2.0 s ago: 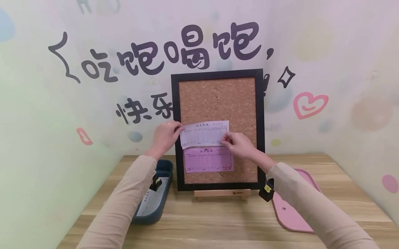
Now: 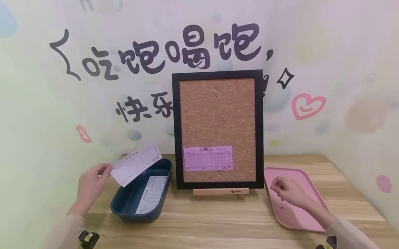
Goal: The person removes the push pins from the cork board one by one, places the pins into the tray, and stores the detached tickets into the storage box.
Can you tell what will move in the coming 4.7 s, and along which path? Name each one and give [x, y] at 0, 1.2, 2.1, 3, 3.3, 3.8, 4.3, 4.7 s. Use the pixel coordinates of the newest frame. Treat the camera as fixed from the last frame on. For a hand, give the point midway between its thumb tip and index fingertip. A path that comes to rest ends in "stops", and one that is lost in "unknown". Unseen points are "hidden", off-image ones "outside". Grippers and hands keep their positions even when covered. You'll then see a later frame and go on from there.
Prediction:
white paper ticket: [136, 164] [151, 184] [153, 190] stops
small metal push pin: [271, 187] hidden hidden [280, 205] stops
left hand: [111, 168] [132, 191] [140, 198] [150, 183] [168, 166] [179, 157] [182, 159] [182, 159]
right hand: [270, 188] [279, 208] [278, 208] [274, 189] [261, 175] [242, 161] [231, 152] [222, 150]

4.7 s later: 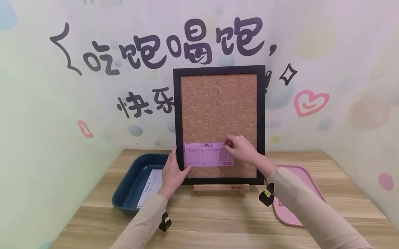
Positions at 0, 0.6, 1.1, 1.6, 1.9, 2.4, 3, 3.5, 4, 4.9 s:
right hand: [223, 146] [213, 144] [208, 144] stops

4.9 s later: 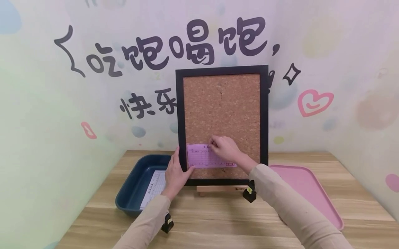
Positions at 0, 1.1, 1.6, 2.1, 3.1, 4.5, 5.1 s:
pink paper ticket: [212, 156] [212, 156] [212, 156] [212, 156] [211, 158] [159, 171] [147, 177]
small metal push pin: [210, 145] [224, 154] [224, 155] [224, 157] [226, 158] [262, 175] [281, 189]
left hand: [186, 156] [185, 156] [191, 149] [195, 150] [191, 153] [137, 175] [127, 184]
right hand: [209, 146] [224, 157] [224, 158] [224, 159] [225, 160] [261, 176] [280, 189]

